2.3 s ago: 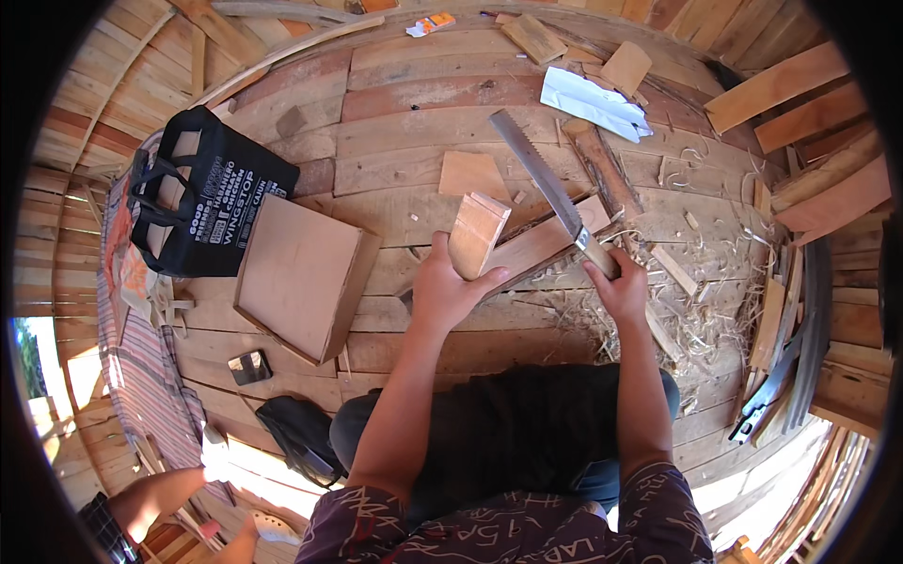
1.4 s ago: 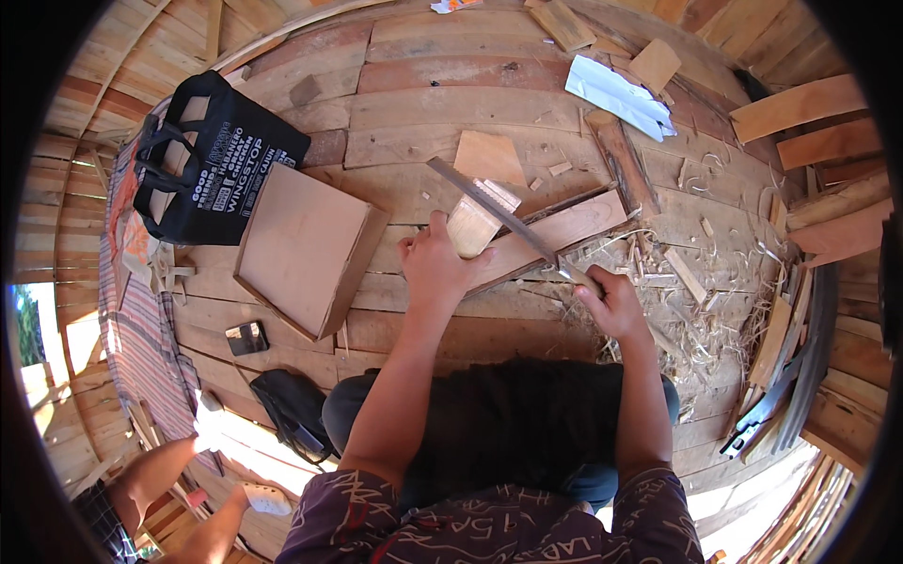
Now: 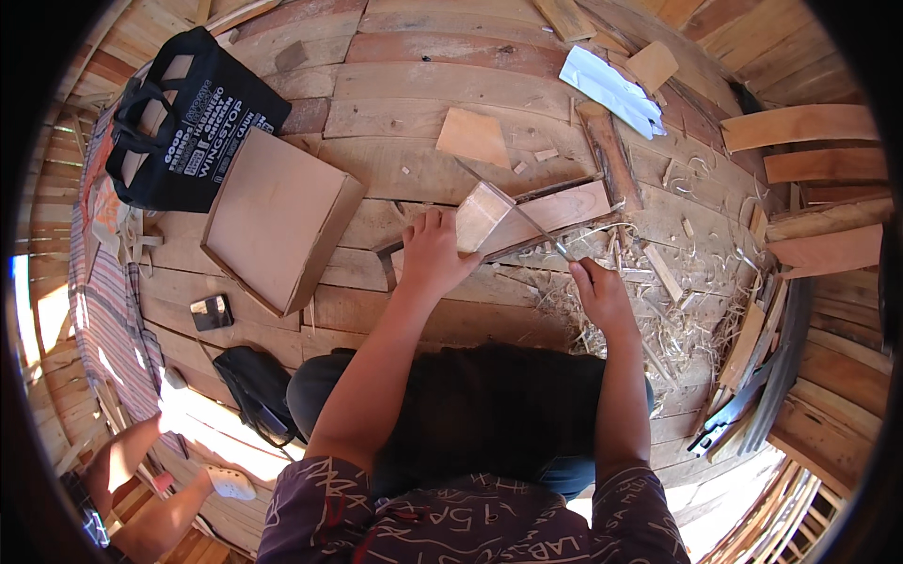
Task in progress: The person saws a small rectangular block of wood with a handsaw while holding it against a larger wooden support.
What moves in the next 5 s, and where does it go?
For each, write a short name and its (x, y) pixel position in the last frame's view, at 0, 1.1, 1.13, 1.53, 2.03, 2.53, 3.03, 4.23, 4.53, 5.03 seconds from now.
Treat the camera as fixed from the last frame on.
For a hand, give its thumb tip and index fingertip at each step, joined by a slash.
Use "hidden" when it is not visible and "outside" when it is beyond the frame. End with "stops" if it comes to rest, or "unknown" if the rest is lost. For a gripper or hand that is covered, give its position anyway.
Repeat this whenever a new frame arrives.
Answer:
small rectangular wood block: (480, 217) (478, 213) (477, 209) (478, 205) (472, 203) (469, 206) (471, 208) (467, 203) (475, 201) (479, 215)
long-handled handsaw: (536, 227) (529, 222) (529, 218) (528, 214) (519, 211) (519, 208) (521, 209) (539, 227) (550, 175) (520, 200)
left hand: (474, 256)/(451, 215) (484, 227)/(450, 206) (484, 227)/(449, 207) (484, 223)/(448, 203) (481, 222)/(445, 203) (480, 224)/(444, 205) (480, 225)/(445, 205) (477, 223)/(442, 203) (481, 224)/(448, 201) (487, 231)/(458, 205)
right hand: (574, 264)/(578, 274) (566, 262)/(574, 274) (566, 261)/(572, 273) (563, 258)/(569, 266) (553, 260)/(561, 267) (553, 259)/(556, 270) (555, 259)/(559, 271) (559, 246)/(577, 255) (576, 238)/(572, 247) (563, 264)/(570, 249)

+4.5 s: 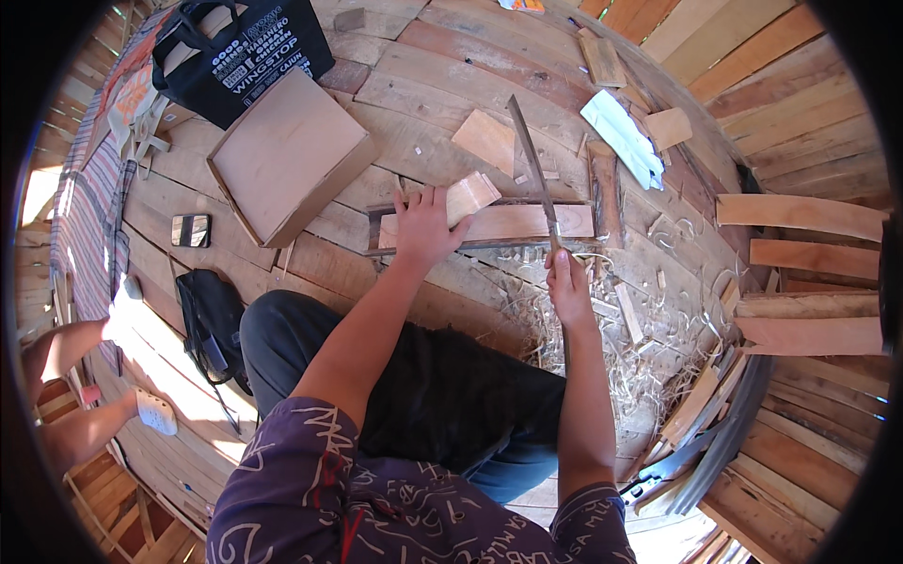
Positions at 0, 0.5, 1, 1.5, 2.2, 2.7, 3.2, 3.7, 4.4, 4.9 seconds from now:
small rectangular wood block: (468, 197) (470, 211) (471, 204) (470, 204) (468, 201) (468, 201) (468, 199) (469, 202) (468, 198) (474, 218)
long-handled handsaw: (543, 190) (509, 207) (505, 197) (501, 197) (503, 195) (505, 194) (503, 198) (505, 199) (503, 196) (523, 218)
left hand: (468, 220)/(443, 190) (472, 228)/(452, 196) (475, 222)/(447, 195) (475, 222)/(446, 195) (475, 219)/(447, 196) (475, 219)/(446, 194) (475, 219)/(446, 194) (478, 219)/(449, 194) (479, 215)/(449, 189) (485, 232)/(454, 179)
right hand: (553, 252)/(547, 262) (534, 276)/(544, 264) (527, 270)/(535, 256) (526, 269)/(535, 251) (529, 267)/(536, 249) (531, 265)/(539, 246) (530, 268)/(539, 247) (535, 269)/(545, 250) (544, 259)/(543, 247) (556, 289)/(558, 272)

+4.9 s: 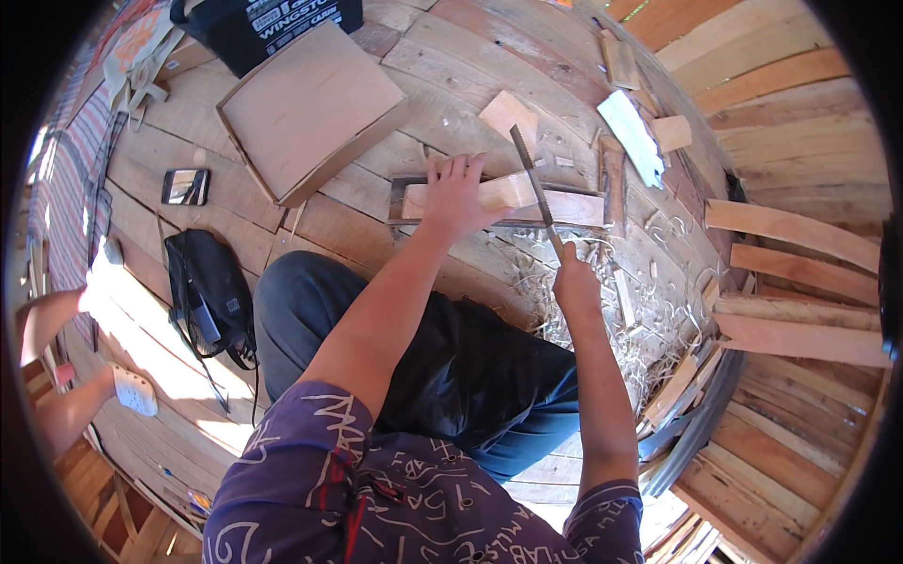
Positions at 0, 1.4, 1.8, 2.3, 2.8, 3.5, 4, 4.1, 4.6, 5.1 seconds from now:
small rectangular wood block: (504, 193) (527, 208) (527, 208) (527, 208) (527, 208) (526, 210) (533, 190) (534, 185) stops
long-handled handsaw: (540, 199) (547, 215) (543, 215) (551, 220) (554, 217) (553, 199) (554, 209) (554, 205) (571, 228) (556, 234)
left hand: (507, 208)/(483, 153) (406, 221)/(417, 164) (409, 220)/(423, 162) (408, 220)/(420, 163) (410, 219)/(421, 165) (494, 232)/(494, 179) (512, 209)/(505, 167) stops
right hand: (566, 268)/(569, 253) (557, 268)/(560, 253) (557, 268)/(560, 253) (566, 272)/(569, 256) (569, 276)/(571, 257) (563, 271)/(573, 262) (564, 257)/(566, 253) (564, 256)/(566, 252) (574, 275)/(580, 273) (566, 284)/(570, 285)

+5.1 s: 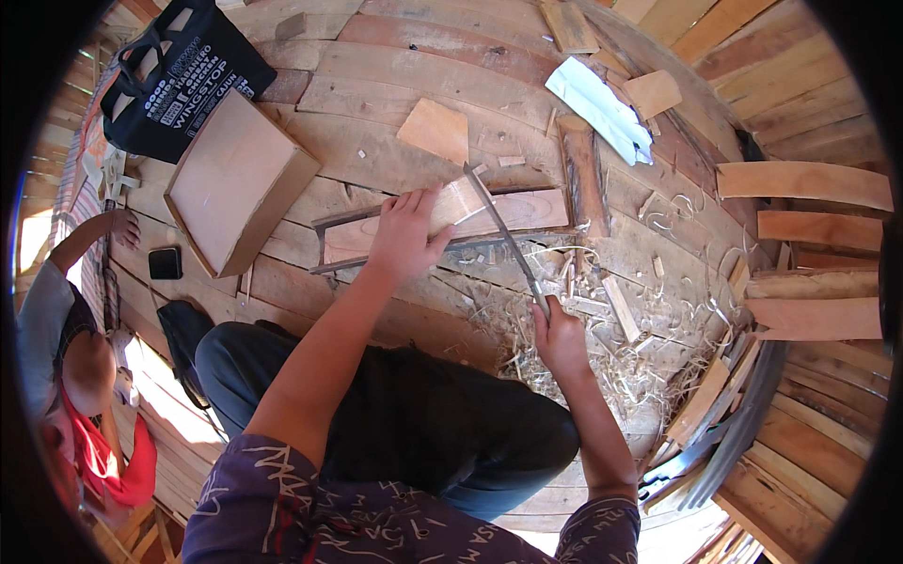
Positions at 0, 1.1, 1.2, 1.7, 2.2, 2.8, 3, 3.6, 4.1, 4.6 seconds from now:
long-handled handsaw: (515, 250) (493, 213) (499, 216) (498, 214) (521, 258) (518, 252) (494, 206) stops
right hand: (534, 307)/(542, 308) (513, 266)/(523, 267) (519, 270)/(529, 272) (517, 268)/(527, 269) (537, 307)/(544, 304) (537, 308)/(547, 307) (513, 255)/(523, 254) (513, 271)/(524, 269) stops

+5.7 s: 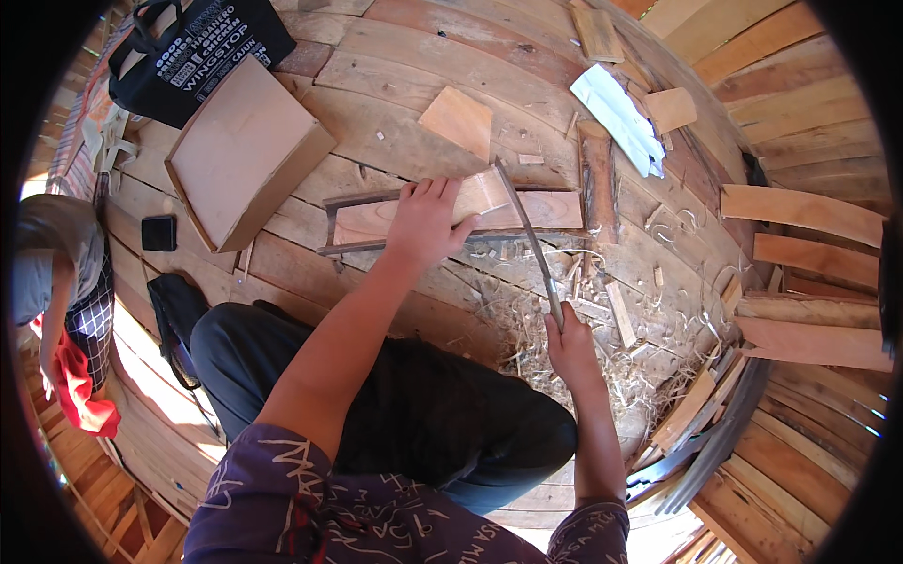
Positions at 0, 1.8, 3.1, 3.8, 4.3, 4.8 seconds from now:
small rectangular wood block: (477, 196) (449, 157) (462, 249) (445, 362) (439, 400) (434, 413)
long-handled handsaw: (538, 252) (601, 368) (611, 389) (596, 428) (576, 407) (542, 421)
left hand: (473, 217)/(457, 178) (434, 191)/(418, 157) (438, 265)/(424, 244) (434, 397)/(487, 355) (419, 430)/(481, 398) (416, 444)/(477, 411)
right hand: (547, 316)/(555, 315) (557, 436)/(560, 445) (561, 432)/(565, 441) (560, 459)/(559, 449) (531, 497)/(560, 500) (528, 503)/(548, 496)

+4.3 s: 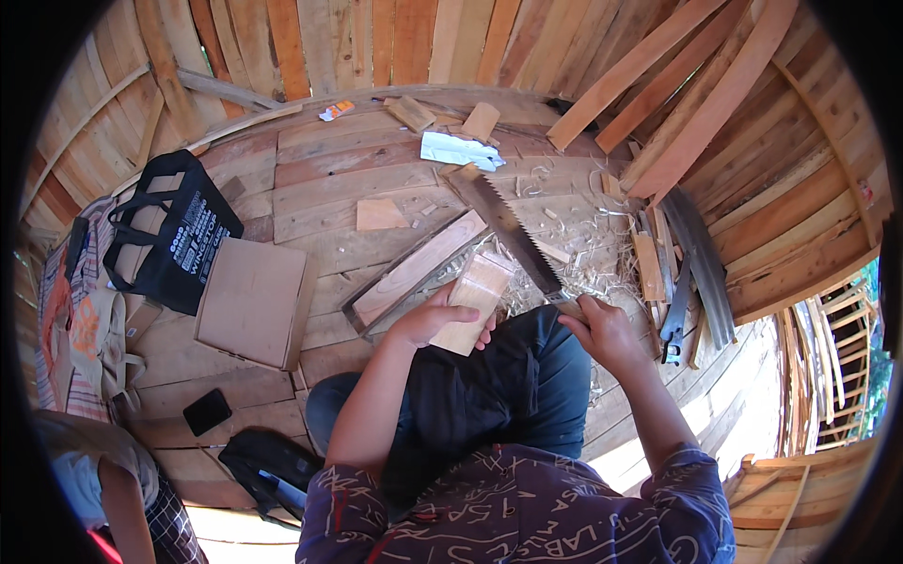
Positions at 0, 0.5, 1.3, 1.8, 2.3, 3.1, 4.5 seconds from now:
small rectangular wood block: (473, 302) (476, 309) (476, 312) (478, 316) (471, 320) (470, 313) (429, 285)
long-handled handsaw: (529, 257) (526, 281) (531, 301) (540, 301) (531, 303) (519, 291) (568, 291)
left hand: (476, 316)/(491, 293) (480, 323)/(495, 300) (484, 326)/(493, 296) (486, 335)/(498, 298) (481, 352)/(494, 306) (485, 332)/(489, 299) (438, 304)/(414, 271)
right hand: (563, 318)/(580, 309) (570, 330)/(575, 317) (572, 336)/(578, 326) (578, 335)/(586, 324) (574, 341)/(579, 328) (571, 329)/(578, 318) (556, 344)/(567, 357)

